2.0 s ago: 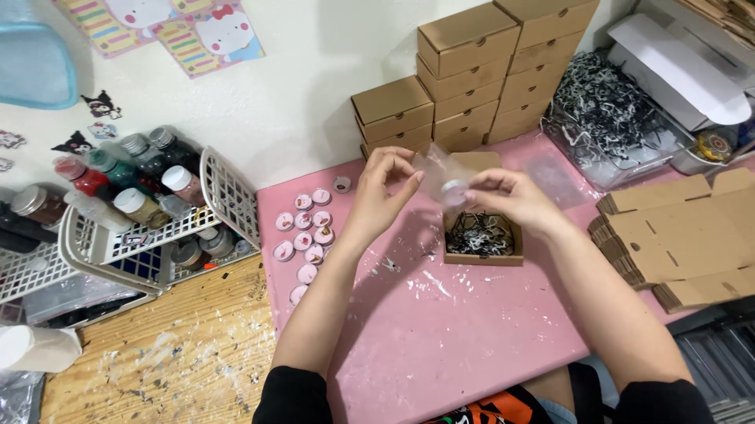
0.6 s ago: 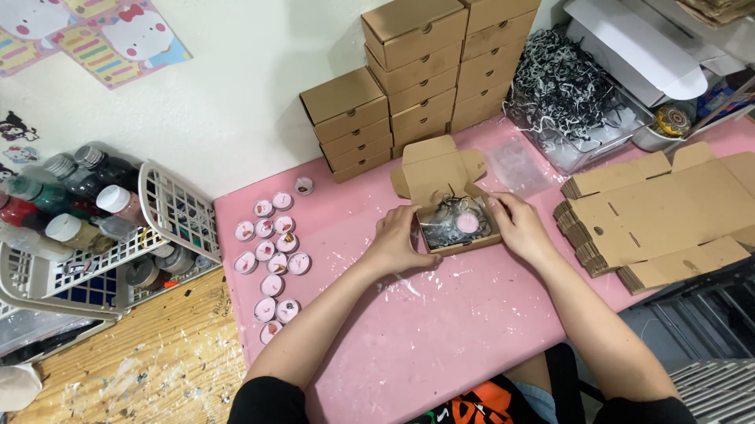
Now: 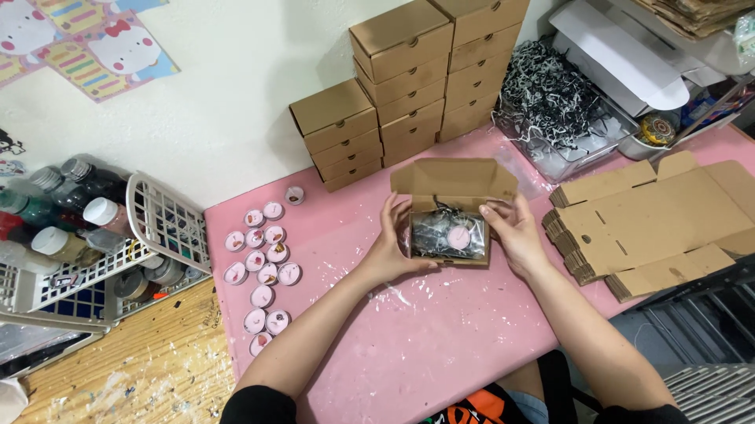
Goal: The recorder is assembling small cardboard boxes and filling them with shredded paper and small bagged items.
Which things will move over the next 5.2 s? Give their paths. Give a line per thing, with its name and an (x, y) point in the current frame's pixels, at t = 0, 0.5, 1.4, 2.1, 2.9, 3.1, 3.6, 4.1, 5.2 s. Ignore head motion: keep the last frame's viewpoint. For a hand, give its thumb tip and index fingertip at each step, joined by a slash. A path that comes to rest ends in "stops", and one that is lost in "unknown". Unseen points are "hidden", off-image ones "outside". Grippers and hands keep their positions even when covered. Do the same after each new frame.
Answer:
small brown cardboard box: (451, 226) (444, 223) (436, 215) (436, 217) (328, 104) (324, 98) (327, 91) stops
small brown cardboard box: (656, 223) (656, 223) (656, 223) (656, 223) (656, 223) (656, 223) (656, 223) (685, 220) (481, 192)
left hand: (436, 268)/(392, 191) (433, 249)/(398, 197) (426, 240)/(395, 190) (419, 231)/(407, 204) (322, 137)/(303, 110) (320, 126)/(302, 100) (349, 134)/(321, 105) (550, 235)/(561, 213) (442, 234)/(429, 166)
right hand: (486, 209)/(492, 189) (466, 237)/(478, 188) (464, 230)/(470, 203) (460, 232)/(460, 217) (360, 125)/(355, 95) (356, 109)/(354, 91) (397, 121)/(400, 89) (568, 224)/(582, 210) (463, 285)/(456, 262)

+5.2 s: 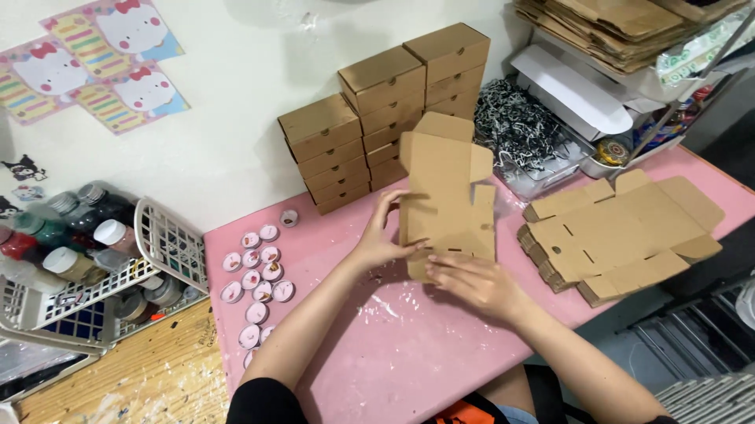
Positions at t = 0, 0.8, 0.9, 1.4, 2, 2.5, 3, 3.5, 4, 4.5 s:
small brown cardboard box: (446, 203) (441, 224) (442, 229) (441, 218) (439, 225) (438, 227) (428, 240) (428, 236) (421, 227) (421, 236)
left hand: (424, 248)/(409, 187) (403, 245)/(386, 196) (416, 255)/(395, 199) (424, 278)/(400, 207) (424, 252)/(411, 223) (418, 263)/(404, 228) (402, 257)/(399, 221) (416, 249)/(425, 236) (427, 250)/(432, 243) (503, 159)/(496, 131)
right hand: (442, 291)/(434, 270) (484, 251)/(497, 201) (480, 260)/(491, 207) (470, 257)/(478, 207) (460, 254)/(471, 219) (458, 258)/(473, 220) (458, 249)/(455, 224) (459, 241)/(455, 220) (531, 151)/(537, 118) (569, 109)/(571, 101)

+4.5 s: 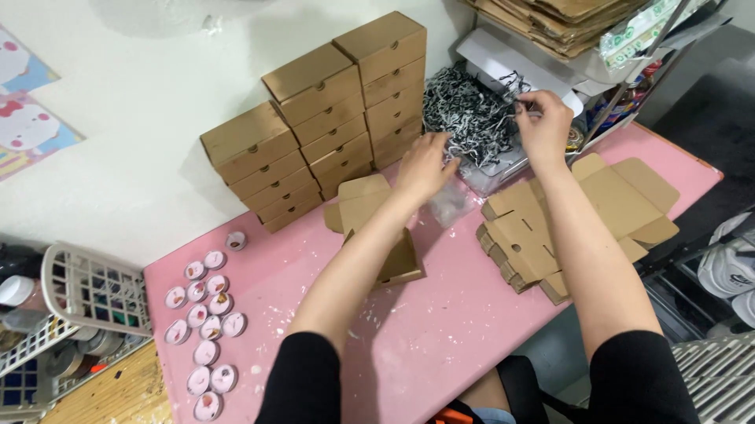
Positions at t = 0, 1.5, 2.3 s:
clump of black and white shredded paper: (514, 97) (378, 222) (383, 264)
left hand: (458, 161)/(448, 133) (370, 239)/(380, 220) (366, 259)/(365, 261)
right hand: (519, 104)/(521, 96) (423, 195)/(408, 175) (389, 256)/(388, 249)

